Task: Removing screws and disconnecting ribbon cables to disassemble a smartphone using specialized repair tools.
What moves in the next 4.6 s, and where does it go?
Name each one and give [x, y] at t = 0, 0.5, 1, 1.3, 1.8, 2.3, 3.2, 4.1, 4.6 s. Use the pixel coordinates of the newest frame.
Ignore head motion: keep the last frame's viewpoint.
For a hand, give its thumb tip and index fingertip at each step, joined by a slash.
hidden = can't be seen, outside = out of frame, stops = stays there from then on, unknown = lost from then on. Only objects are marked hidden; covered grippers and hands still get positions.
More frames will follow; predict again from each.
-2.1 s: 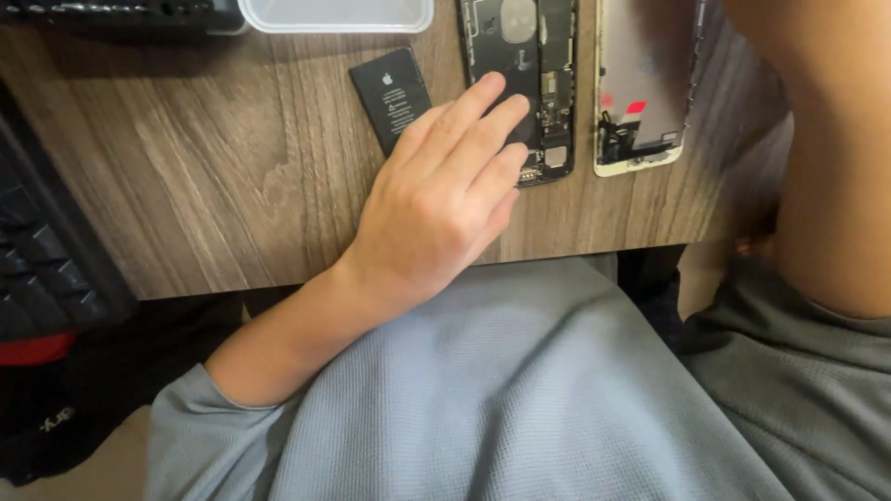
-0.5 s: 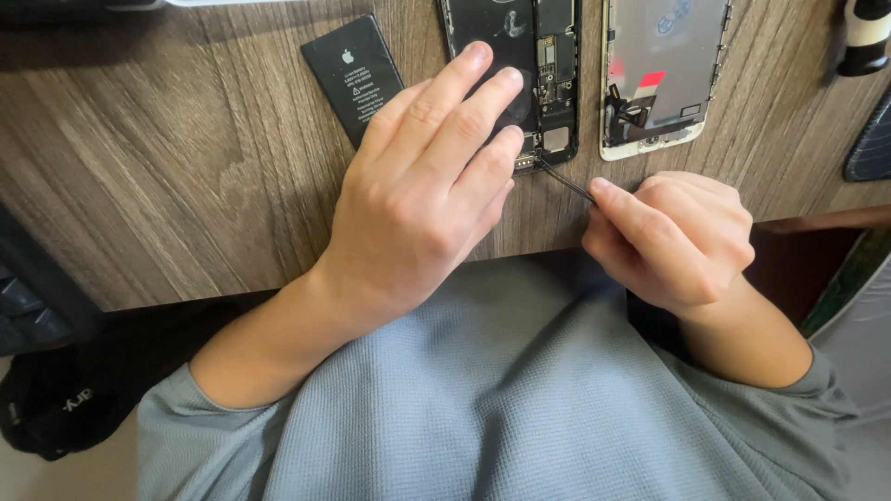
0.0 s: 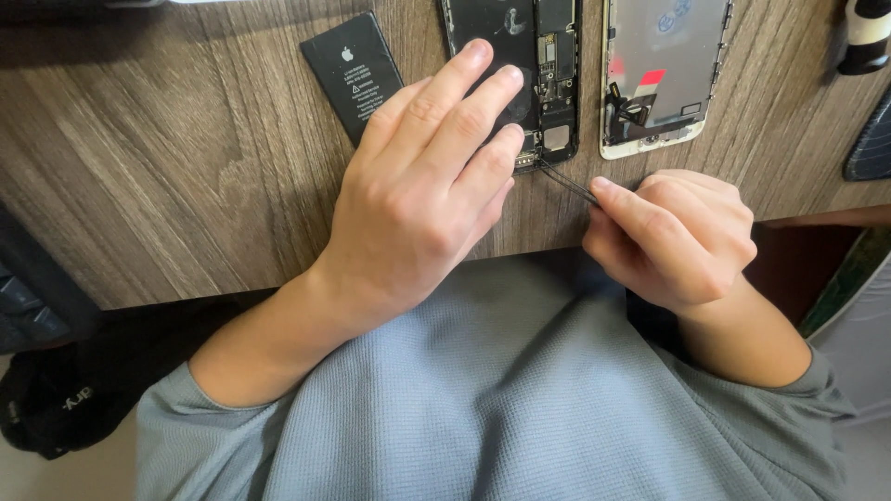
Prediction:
black curved tweezers: [585, 193] [585, 195] [589, 200] [620, 184] [573, 158] [562, 155] [568, 161] [583, 165] [575, 167]
left hand: [509, 140]/[512, 138] [508, 138]/[512, 137] [510, 139]/[511, 139] [488, 138]/[507, 143] [481, 135]/[499, 144] [470, 137]/[496, 145] [481, 135]/[497, 147] stops
right hand: [604, 195]/[603, 187] [606, 192]/[603, 189] [606, 202]/[604, 189] [634, 179]/[621, 168] [648, 130]/[590, 125] [649, 112]/[585, 116] [630, 114]/[595, 128] [633, 137]/[604, 124] [632, 131]/[594, 125]

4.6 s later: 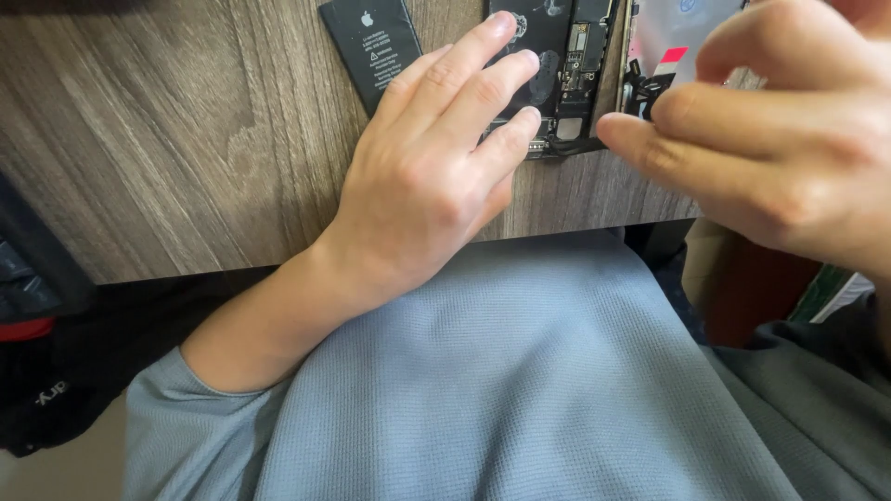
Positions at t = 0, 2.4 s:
black curved tweezers: [599, 143] [765, 71]
right hand: [657, 109]/[618, 102] [793, 246]/[790, 172]

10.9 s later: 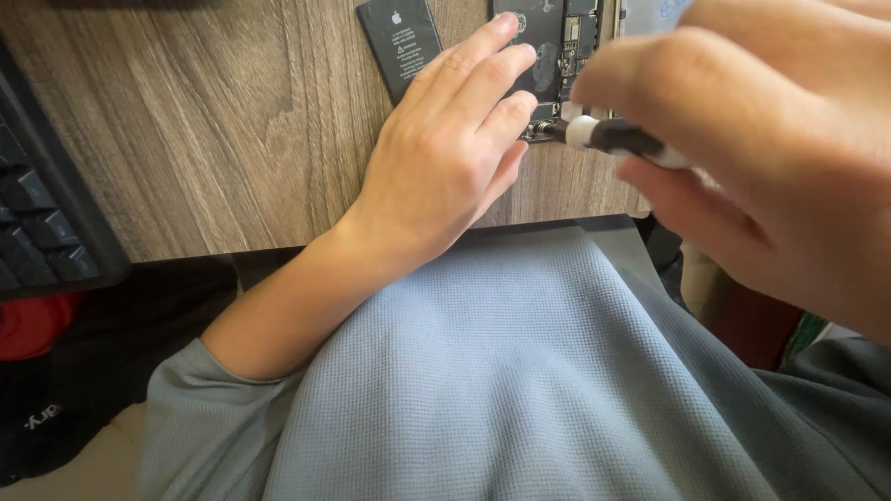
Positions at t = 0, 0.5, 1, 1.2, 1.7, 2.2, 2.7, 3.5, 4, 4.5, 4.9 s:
black curved tweezers: hidden [730, 71] [730, 71] [730, 71] [774, 93] [575, 170] [571, 167] [572, 167] [568, 164] [608, 167] [612, 166]
black and white screwdriver: hidden hidden [863, 53] [829, 37] stops
left hand: [513, 126]/[520, 108] [510, 120]/[518, 109] [515, 114]/[521, 108] [514, 116]/[523, 105] [512, 95]/[519, 95] [518, 110]/[521, 97] [518, 115]/[522, 95] [518, 116]/[522, 97] [518, 115]/[521, 100] [522, 99]/[522, 112] [532, 103]/[532, 119]

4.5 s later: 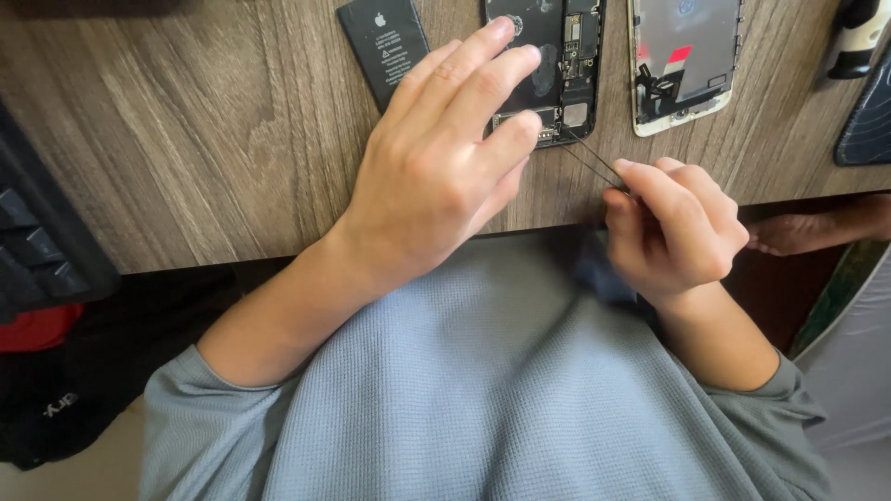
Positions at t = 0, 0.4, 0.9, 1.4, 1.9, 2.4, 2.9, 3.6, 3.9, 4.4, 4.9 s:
black curved tweezers: [613, 177] [617, 176] [617, 176] [580, 175] [579, 175] [577, 171] [578, 173] [583, 167] [582, 167] [587, 162] [590, 152]
left hand: [519, 112]/[518, 128] [529, 116]/[529, 133] [534, 123]/[527, 130] [525, 116]/[517, 126] [526, 114]/[516, 127] [523, 115]/[517, 127] [523, 115]/[518, 128] [522, 118]/[516, 128] [520, 120]/[514, 128] [524, 137]/[507, 112] [520, 122]/[510, 114]
right hand: [616, 192]/[629, 166] [619, 189]/[629, 162] [618, 190]/[630, 163] [586, 189]/[592, 170] [585, 188]/[591, 168] [584, 183]/[588, 166] [585, 185]/[590, 168] [588, 173]/[592, 160] [589, 173]/[591, 159] [598, 162]/[595, 157] [605, 152]/[602, 147]

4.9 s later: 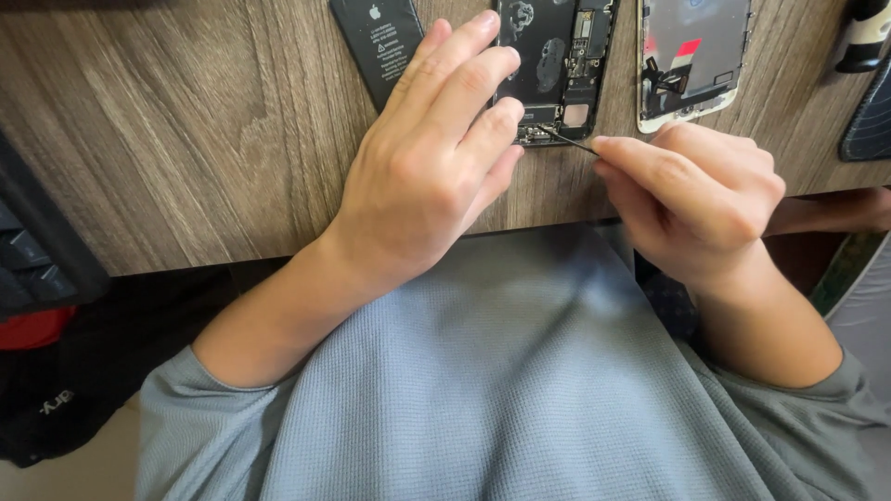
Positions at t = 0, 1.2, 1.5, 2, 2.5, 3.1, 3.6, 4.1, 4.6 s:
black curved tweezers: [592, 150] [582, 158] [578, 144] [548, 127] [572, 140] [599, 153] [592, 150] [594, 149] [597, 140]
left hand: [520, 120]/[510, 112] [514, 119]/[507, 114] [517, 127]/[507, 117] [506, 117]/[498, 122] [501, 103]/[496, 118] [519, 116]/[512, 111] stops
right hand: [607, 150]/[604, 145] [597, 161]/[597, 148] [641, 113]/[607, 143] [592, 51]/[626, 107] [613, 117]/[605, 96] [612, 159]/[612, 150] [615, 145]/[602, 146] [622, 142]/[608, 146] [623, 139]/[611, 133]

